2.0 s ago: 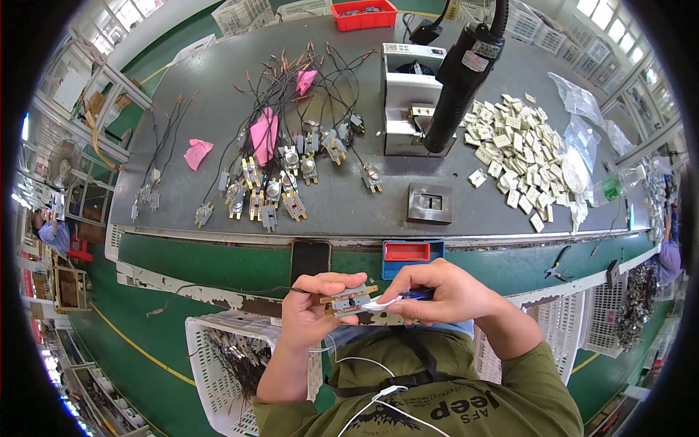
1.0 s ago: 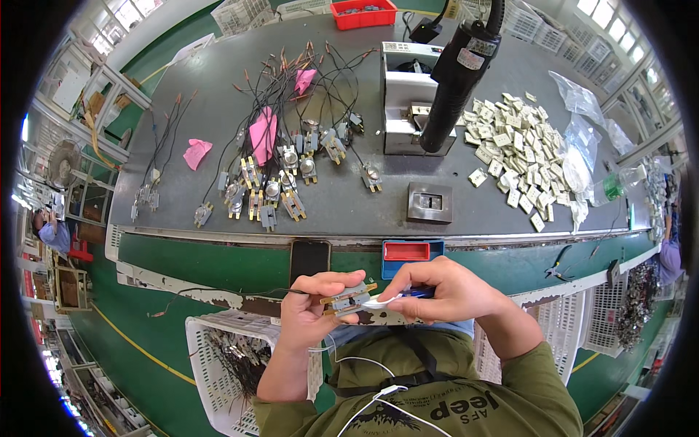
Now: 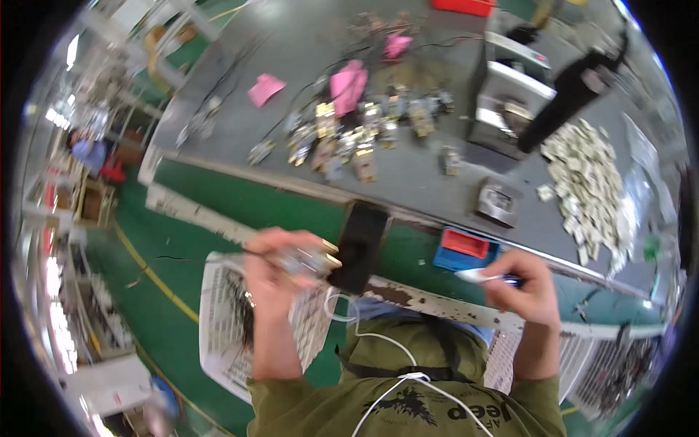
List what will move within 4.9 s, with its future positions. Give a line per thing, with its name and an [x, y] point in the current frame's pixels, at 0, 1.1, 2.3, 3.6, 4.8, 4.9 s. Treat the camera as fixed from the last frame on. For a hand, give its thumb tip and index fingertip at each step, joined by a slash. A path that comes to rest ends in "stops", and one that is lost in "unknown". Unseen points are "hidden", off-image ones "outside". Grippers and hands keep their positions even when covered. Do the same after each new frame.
small white cloth: [472, 275] [458, 262] [471, 260] [478, 251] [474, 250] [476, 246]
small blue-handled screwdriver: [507, 280] [483, 275] [498, 260] stops
left hand: [305, 282]/[271, 237] [394, 275]/[395, 242] [456, 260]/[475, 249] [457, 252]/[470, 241] [471, 252]/[463, 247] [475, 249]/[471, 243]
right hand: [487, 284]/[486, 278] [464, 282]/[470, 250] [475, 261]/[469, 253] [480, 258]/[483, 255] stops

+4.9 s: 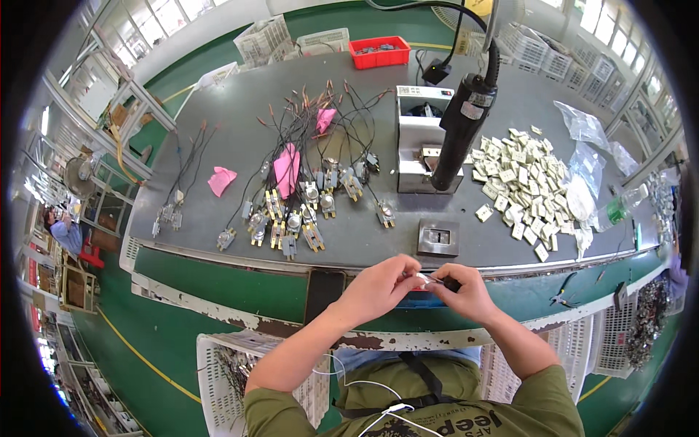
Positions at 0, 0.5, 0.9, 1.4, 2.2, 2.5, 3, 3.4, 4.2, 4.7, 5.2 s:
small white cloth: [423, 280] [423, 283] [421, 278] [409, 280] [419, 274] [421, 275] [415, 281] [396, 273] [395, 269] [392, 263] [356, 268]
small blue-handled screwdriver: [447, 283] [447, 288] [452, 281] [454, 277] [458, 267] [456, 271] [452, 269] [449, 267] [457, 249] [418, 270] [379, 288]
left hand: [420, 282]/[416, 278] [416, 286]/[416, 280] [408, 281]/[422, 269] [395, 275]/[406, 270] [391, 268]/[401, 261] [409, 274]/[414, 257] [397, 261]/[400, 263] [396, 260]/[392, 262] [363, 253]/[365, 255] [363, 238]/[364, 240] [352, 242]/[346, 238]
right hand: [432, 288]/[433, 281] [431, 292]/[432, 284] [434, 286]/[436, 280] [436, 278]/[435, 279] [436, 269]/[439, 266] [434, 275]/[438, 270] [442, 269]/[443, 269] [424, 271]/[422, 248] [436, 254]/[444, 253] [440, 250]/[443, 251] [412, 290]/[398, 265]

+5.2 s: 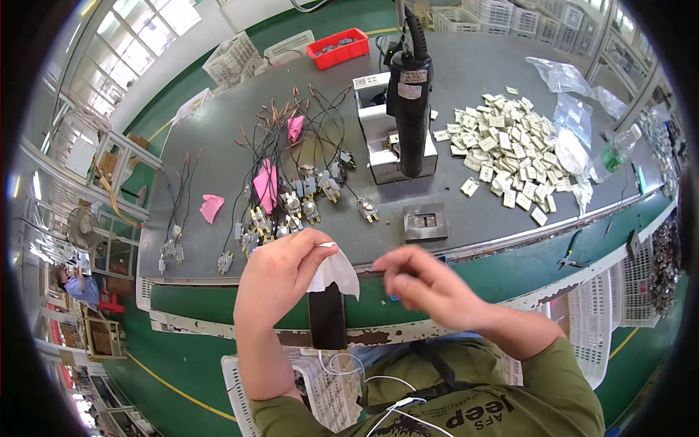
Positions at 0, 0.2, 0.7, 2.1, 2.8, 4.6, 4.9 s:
gray thermostat with brass terminals and black wire: hidden hidden hidden hidden hidden [254, 339] [315, 314]
small white cloth: [336, 271] [338, 255] [341, 255] [371, 283] [383, 247] [421, 267] [424, 273]
small blue-handled screwdriver: [363, 287] [350, 295] [347, 284] [372, 299] hidden [449, 268] [440, 267]
left hand: [328, 247]/[323, 244] [322, 244]/[317, 241] [329, 248]/[322, 244] [363, 278]/[362, 273] [388, 288]/[384, 262] [263, 338]/[243, 305] [325, 328]/[292, 294]
right hand: [395, 284]/[378, 261] [356, 305]/[337, 290] [346, 293]/[330, 286] [389, 287]/[397, 248] [387, 255]/[381, 242] [436, 271]/[433, 263] [435, 272]/[434, 265]

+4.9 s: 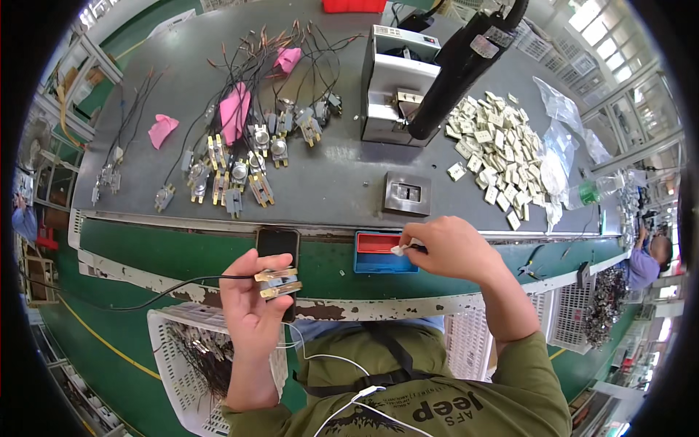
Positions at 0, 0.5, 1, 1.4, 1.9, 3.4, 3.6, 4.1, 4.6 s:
gray thermostat with brass terminals and black wire: [277, 283] [303, 288] [326, 288] [339, 302] [350, 312] [343, 310] stops
small white cloth: [399, 250] [394, 243] [389, 277] [370, 292] [369, 304] [371, 297] stops
small blue-handled screwdriver: [417, 248] [408, 241] [430, 275] [410, 289] [409, 300] [415, 289] stops
left hand: [290, 303]/[250, 253] [316, 306]/[282, 268] [336, 310]/[311, 270] [349, 323]/[327, 286] [349, 331]/[329, 295] stops
right hand: [412, 252]/[410, 244] [406, 245]/[407, 241] [411, 282]/[402, 270] [391, 299]/[380, 288] [387, 308]/[377, 299] [390, 304]/[382, 295] stops

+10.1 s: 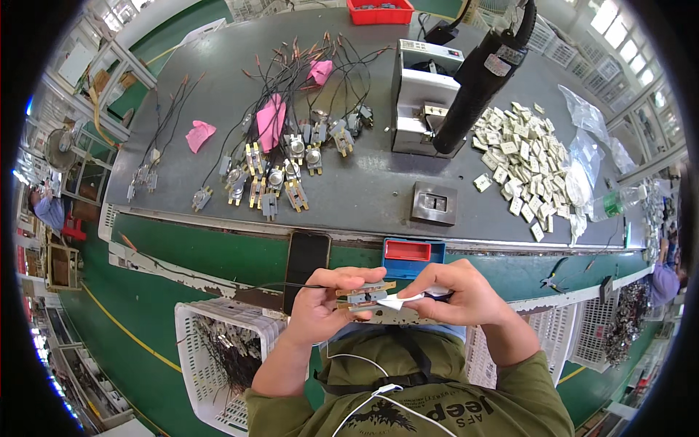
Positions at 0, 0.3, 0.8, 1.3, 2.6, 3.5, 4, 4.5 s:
small white cloth: [393, 302] [388, 306] [444, 259] [433, 274] [380, 252] [406, 254] [388, 245] [391, 242]
small blue-handled screwdriver: [436, 295] [429, 301] [470, 263] [461, 279] [437, 259] [442, 250] [444, 244] [446, 233]
left hand: [372, 322]/[353, 283] [371, 326]/[351, 287] [174, 342]/[176, 339] [184, 318]/[186, 318] [374, 242]/[372, 238] [362, 231]/[366, 228] [384, 228]/[382, 221] [373, 247]/[358, 235]
right hand: [413, 307]/[404, 298] [409, 308]/[402, 302] [452, 262]/[457, 261] [441, 279]/[441, 271] [434, 260]/[430, 247] [437, 240]/[434, 240] [414, 248]/[412, 221] [408, 233]/[408, 230]

